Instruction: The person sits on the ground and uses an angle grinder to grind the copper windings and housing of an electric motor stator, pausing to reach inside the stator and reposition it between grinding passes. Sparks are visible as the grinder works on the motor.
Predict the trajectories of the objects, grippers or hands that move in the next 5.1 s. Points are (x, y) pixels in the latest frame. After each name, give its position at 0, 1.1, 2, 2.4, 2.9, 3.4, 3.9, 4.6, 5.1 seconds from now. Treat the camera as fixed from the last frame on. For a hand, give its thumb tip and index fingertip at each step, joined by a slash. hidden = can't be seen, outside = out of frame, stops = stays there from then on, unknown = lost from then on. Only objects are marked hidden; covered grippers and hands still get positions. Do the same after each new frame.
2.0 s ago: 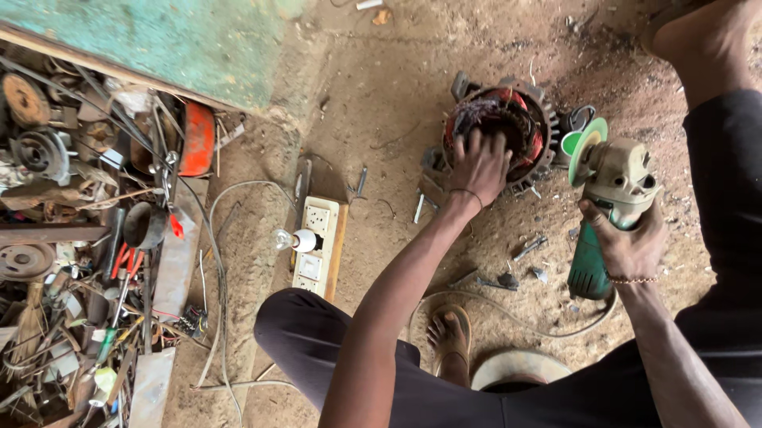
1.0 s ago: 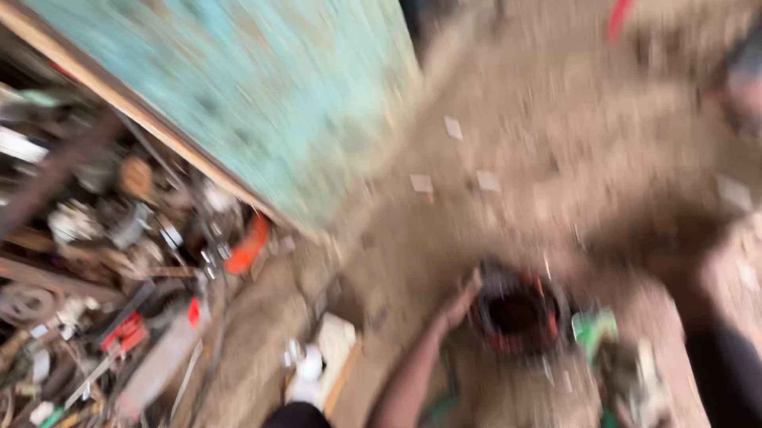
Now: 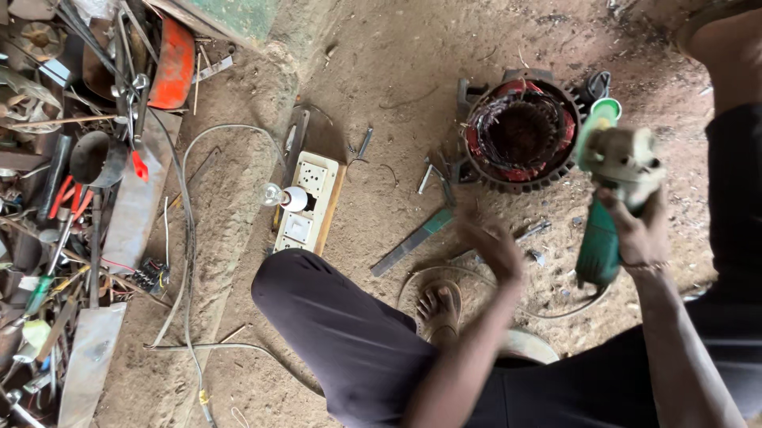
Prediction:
green angle grinder: (613, 202) (563, 158) (560, 154) (553, 151) (545, 153) (531, 157) (522, 153) (514, 139) (552, 163)
left hand: (495, 216)/(475, 201) (641, 208)/(630, 188) (643, 201)/(629, 180) (638, 202)/(615, 179) (609, 211)/(601, 188) (577, 218)/(576, 198) (553, 214)/(556, 208) (533, 198)/(536, 209) (589, 206)/(592, 219)
right hand: (604, 198)/(634, 166) (527, 163)/(578, 128) (524, 163)/(566, 120) (518, 159)/(561, 120) (510, 161)/(556, 123) (497, 162)/(559, 115) (490, 154)/(556, 115) (483, 137)/(557, 106) (510, 164)/(565, 127)

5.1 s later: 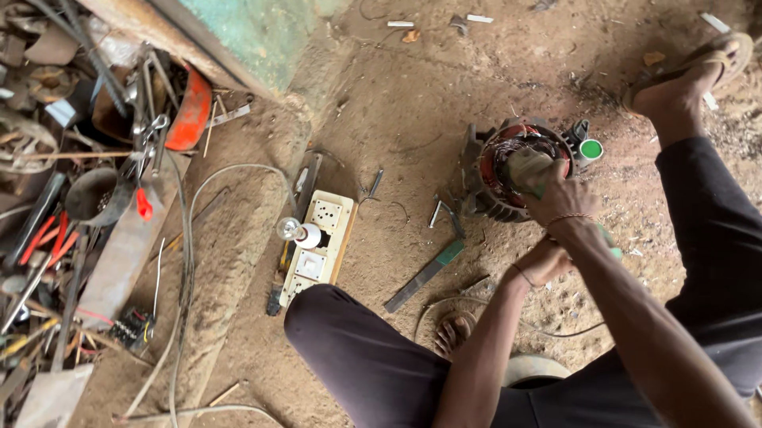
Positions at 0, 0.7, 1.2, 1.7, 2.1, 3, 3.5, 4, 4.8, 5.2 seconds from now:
green angle grinder: (552, 197) (627, 208) (641, 215) (630, 213) (642, 210) (649, 214) (632, 222) (636, 224) (635, 222) (645, 220)
motor stator with copper windings: (522, 169) (522, 169) (518, 170) (521, 177) (550, 182) stops
small gray strip: hidden hidden hidden hidden hidden hidden hidden (527, 181) (517, 175) (486, 171)
left hand: (588, 233)/(591, 245) (605, 253)/(596, 233) (522, 206)/(495, 171) (530, 209)/(506, 185) (513, 210)/(490, 197) (517, 183)/(522, 172) (534, 201)/(540, 185) (532, 206)/(496, 182) (516, 194)/(505, 181) (488, 197)/(472, 193)
right hand: (518, 198)/(561, 166) (622, 203)/(628, 192) (646, 205)/(644, 198) (634, 196)/(644, 187) (644, 203)/(648, 194) (648, 205)/(652, 198) (631, 213)/(639, 215) (635, 214)/(641, 211) (634, 212)/(638, 208) (642, 208)/(647, 204)

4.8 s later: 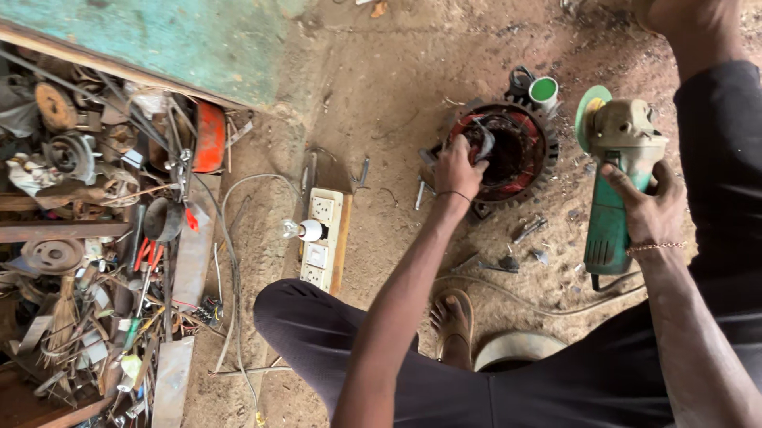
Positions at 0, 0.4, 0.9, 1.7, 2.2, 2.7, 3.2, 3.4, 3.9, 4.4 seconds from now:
small gray strip: (483, 140) (452, 140) (421, 138) hidden hidden hidden hidden hidden hidden hidden
left hand: (486, 161)/(469, 149) (458, 168)/(441, 167) (430, 164)/(419, 165) (496, 136)/(497, 138) (502, 140)/(504, 147) (488, 157)/(493, 155) (504, 154)/(507, 156) (460, 143)/(462, 138) (474, 163)/(447, 152) (466, 162)/(456, 152)

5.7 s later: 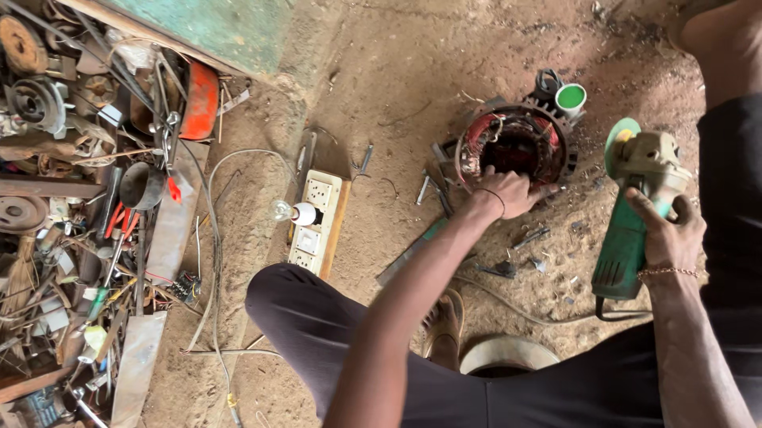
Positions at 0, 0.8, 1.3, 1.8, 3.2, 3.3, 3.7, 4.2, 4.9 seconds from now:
green angle grinder: (635, 209) (639, 203) (640, 202) (643, 201) (655, 196) (655, 198) (652, 195) (649, 193) (643, 195)
left hand: (557, 189)/(511, 212) (495, 140)/(476, 105) (492, 141)/(477, 104) (486, 162)/(489, 138) (517, 159)/(514, 164) (528, 168)/(524, 165) (535, 96)/(538, 91) (529, 98)/(534, 95) (530, 98)/(530, 87)
right hand: (630, 195)/(653, 189) (632, 191)/(660, 182) (629, 189)/(663, 179) (632, 187)/(665, 177) (651, 179)/(674, 173) (648, 180)/(675, 173) (646, 178)/(678, 168) (643, 178)/(670, 172) (637, 181)/(662, 176)

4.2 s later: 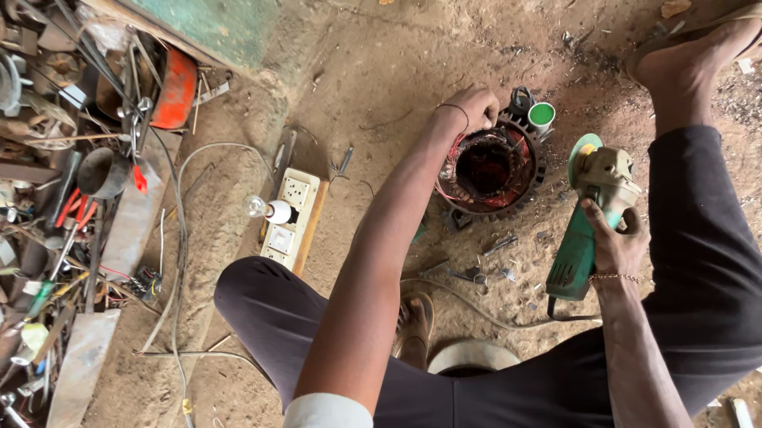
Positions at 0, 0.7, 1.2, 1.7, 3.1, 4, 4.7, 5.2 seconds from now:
green angle grinder: (589, 219) (584, 221) (584, 223) (600, 215) (629, 245) (548, 188) (532, 186) (526, 184)
left hand: (491, 126)/(495, 123) (492, 126)/(493, 116) (447, 38)/(439, 29) (512, 232)/(521, 209) (558, 234)/(558, 212) (622, 274)/(613, 233) (617, 263)/(621, 256) (608, 258)/(613, 244)
right hand: (584, 205)/(607, 201) (579, 208)/(601, 204) (577, 208)/(601, 203) (612, 214)/(609, 194) (662, 249)/(624, 220) (513, 198)/(554, 171) (496, 196)/(540, 169) (488, 194)/(529, 167)

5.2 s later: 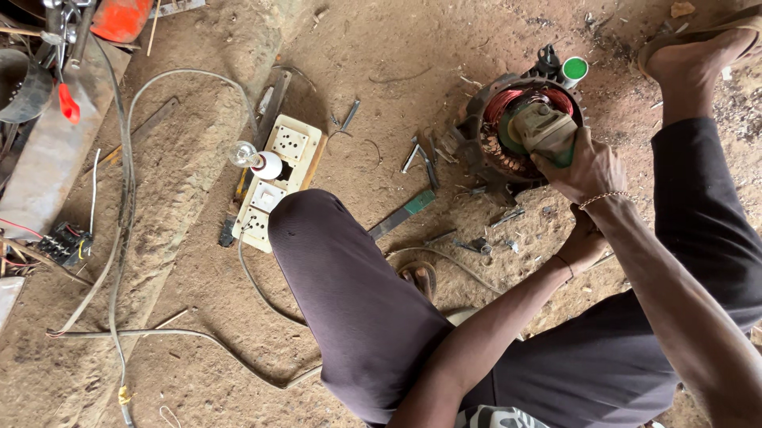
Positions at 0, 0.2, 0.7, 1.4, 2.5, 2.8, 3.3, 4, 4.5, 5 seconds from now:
green angle grinder: (560, 152) (560, 154) (558, 153) (553, 152) (550, 153) (549, 156) (538, 160) (518, 161) (515, 157) (511, 154)
left hand: (623, 227)/(624, 215) (626, 226)/(608, 197) (624, 224)/(602, 193) (614, 216)/(610, 198) (602, 219)/(604, 220) (600, 219)/(598, 215) (581, 226)/(574, 210) (532, 231)/(530, 216) (522, 225)/(521, 208) (516, 204)/(524, 198)
right hand: (533, 156)/(574, 134) (534, 157)/(576, 136) (535, 158)/(574, 136) (525, 155)/(568, 138) (521, 158)/(568, 120) (520, 159)/(565, 122) (514, 162)/(567, 120) (496, 155)/(542, 149) (493, 146)/(544, 143) (494, 136)/(545, 125)

